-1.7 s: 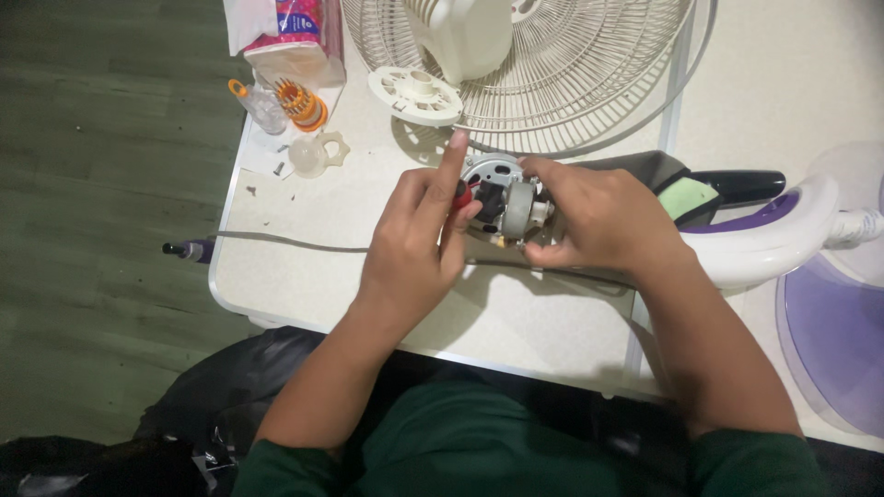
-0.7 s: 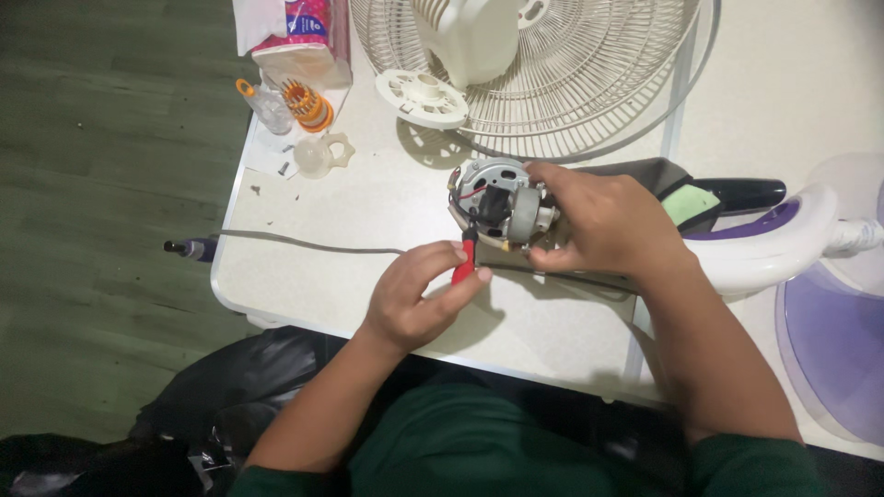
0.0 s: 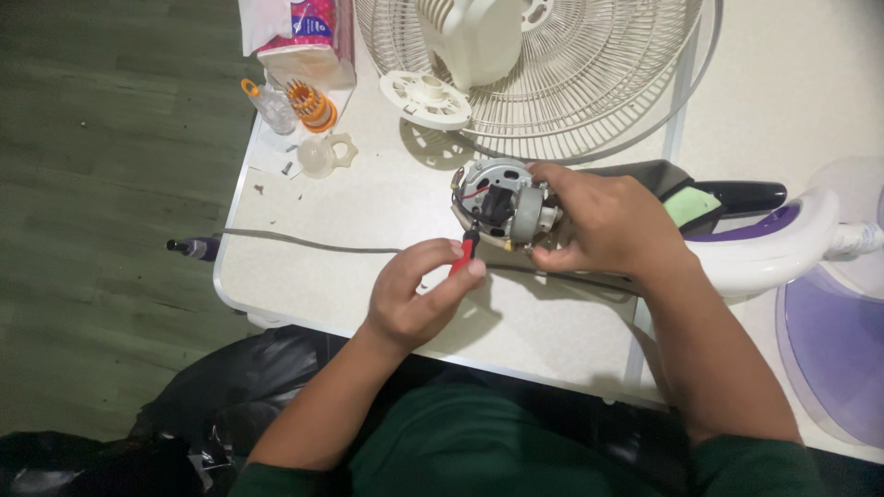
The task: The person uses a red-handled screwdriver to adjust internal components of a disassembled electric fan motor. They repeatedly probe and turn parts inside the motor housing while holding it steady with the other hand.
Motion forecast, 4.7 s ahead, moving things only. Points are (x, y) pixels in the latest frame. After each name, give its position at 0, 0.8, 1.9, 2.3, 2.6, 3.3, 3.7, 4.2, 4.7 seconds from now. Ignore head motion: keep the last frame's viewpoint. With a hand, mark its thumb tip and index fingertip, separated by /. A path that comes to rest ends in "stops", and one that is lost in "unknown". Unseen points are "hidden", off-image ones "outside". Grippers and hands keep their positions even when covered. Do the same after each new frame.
red-handled screwdriver: (464, 257) (474, 257) (472, 260) (467, 262) (445, 262) (454, 250) (459, 243) (458, 239) (462, 233)
left hand: (473, 272)/(479, 263) (484, 281)/(497, 274) (484, 286)/(489, 283) (479, 287)/(480, 287) (457, 271)/(441, 269) (469, 235)/(481, 194) (444, 246)/(465, 219) (442, 250)/(457, 234) (452, 245)/(467, 226)

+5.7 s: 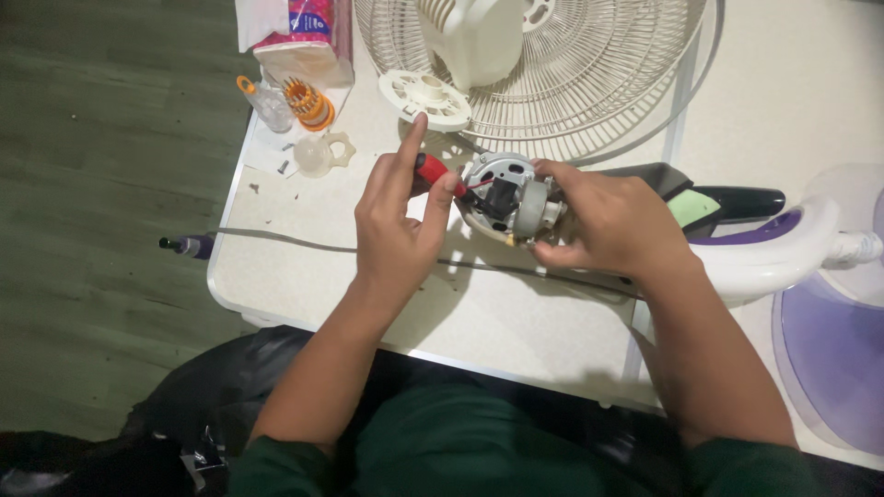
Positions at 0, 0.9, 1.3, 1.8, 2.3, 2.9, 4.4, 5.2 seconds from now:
red-handled screwdriver: (439, 175) (424, 187) (450, 205) (463, 196) (432, 202) (408, 229) (426, 225) (372, 257)
metal fan motor with cord: (510, 200) (509, 202) (511, 202) (511, 202) (507, 200) (509, 201) (511, 216) (509, 229)
left hand: (450, 176)/(421, 115) (438, 189)/(400, 130) (458, 209)/(443, 154) (464, 209)/(470, 143) (437, 208)/(419, 159) (411, 230)/(392, 185) (441, 239)/(414, 207) (392, 263)/(366, 235)
right hand: (539, 242)/(540, 165) (539, 244)/(539, 168) (541, 245)/(539, 168) (540, 244)/(540, 168) (539, 246)/(538, 169) (542, 243)/(538, 168) (541, 259)/(529, 176) (536, 257)/(519, 186)

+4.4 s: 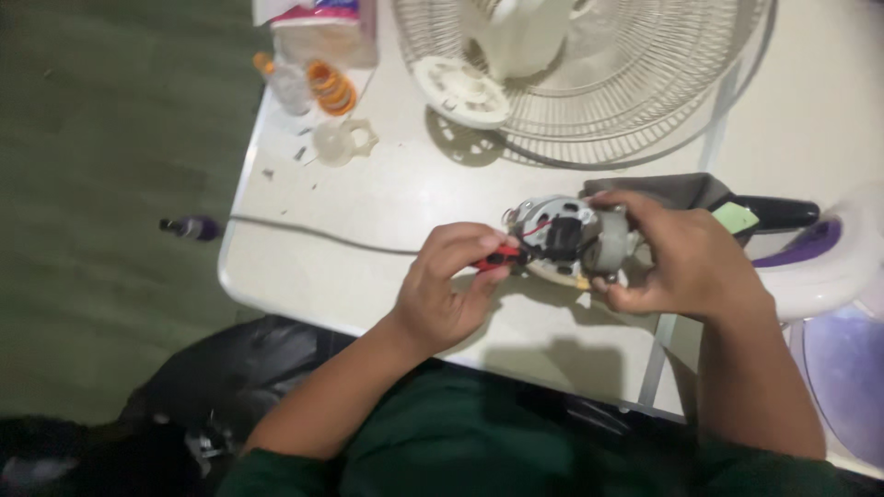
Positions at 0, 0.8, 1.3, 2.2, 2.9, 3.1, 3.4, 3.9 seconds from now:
red-handled screwdriver: (497, 255) (437, 288) (468, 283) (504, 294) (517, 261) (518, 271) (519, 286) (521, 310)
metal fan motor with cord: (573, 240) (564, 250) (556, 258) (557, 266) stops
left hand: (507, 268)/(490, 238) (455, 293)/(435, 266) (480, 291)/(460, 261) (520, 308)/(511, 290) (519, 276)/(531, 218) (544, 295)/(587, 248) (537, 306)/(570, 277) (523, 335)/(544, 320)
right hand: (601, 287)/(599, 200) (591, 282)/(581, 206) (591, 295)/(580, 207) (596, 310)/(577, 215) stops

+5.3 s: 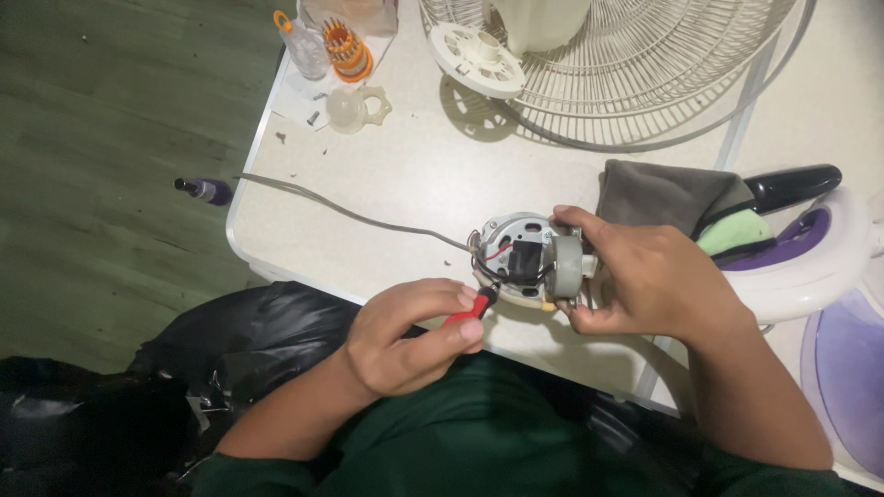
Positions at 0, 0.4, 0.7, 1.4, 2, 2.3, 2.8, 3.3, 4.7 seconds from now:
red-handled screwdriver: (472, 309) (473, 303) (483, 299) (496, 280) (483, 219) (479, 212) (485, 226) (480, 211) (479, 277)
left hand: (484, 333)/(478, 317) (484, 330)/(475, 313) (494, 328)/(487, 304) (489, 288)/(519, 242) (486, 221)/(491, 150) (480, 214)/(484, 150) (484, 235)/(502, 158) (478, 207)/(491, 155) (476, 282)/(487, 242)

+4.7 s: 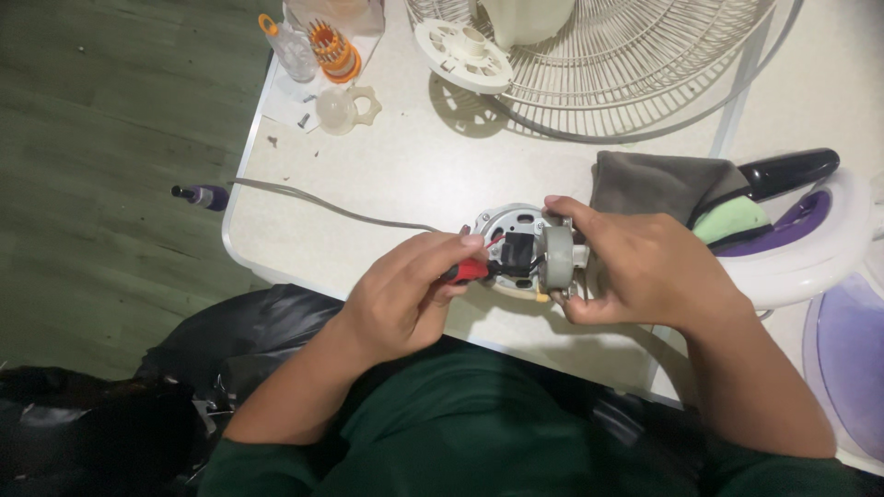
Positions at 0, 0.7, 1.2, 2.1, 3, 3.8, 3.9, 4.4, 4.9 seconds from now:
red-handled screwdriver: (467, 271) hidden hidden (479, 230) hidden (444, 269) (433, 250) (482, 241) (495, 302)
left hand: (465, 277)/(472, 235) (477, 301)/(517, 273) (481, 312)/(515, 297) (473, 239)/(484, 202) (481, 291)/(507, 268) (438, 270)/(436, 244) (424, 260)/(416, 224) (476, 243)/(485, 207) (502, 310)/(514, 320)
right hand: (572, 297)/(552, 202) (570, 294)/(552, 199) (570, 297)/(551, 201) (576, 298)/(551, 200) (573, 297)/(554, 202) (575, 295)/(555, 196) (575, 292)/(557, 199) (579, 312)/(556, 216) (576, 308)/(563, 222)

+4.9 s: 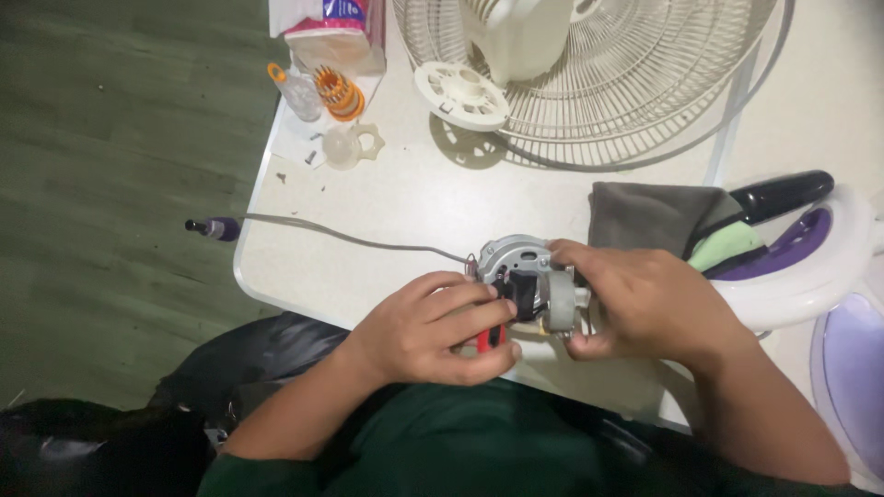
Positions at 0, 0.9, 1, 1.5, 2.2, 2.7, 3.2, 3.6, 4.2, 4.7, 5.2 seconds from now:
red-handled screwdriver: (492, 333) (467, 338) (464, 336) (496, 336) (464, 338) (485, 313) (491, 308) (476, 318) (497, 301) (474, 294) (463, 307)
metal fan motor with cord: (530, 287) (524, 297) (515, 302) stops
left hand: (499, 339)/(511, 352) (486, 353)/(489, 351) (481, 350)/(485, 348) (505, 348)/(522, 350) (482, 354)/(477, 348) (486, 324)/(496, 318) (501, 323)/(493, 303) (490, 334)/(471, 315) (499, 321)/(496, 302) (483, 307)/(465, 283) (479, 318)/(454, 296)
right hand: (574, 334)/(557, 251) (572, 343)/(559, 273) (557, 349)/(554, 290) (558, 343)/(553, 289) (564, 338)/(555, 290) (561, 341)/(553, 291) stops

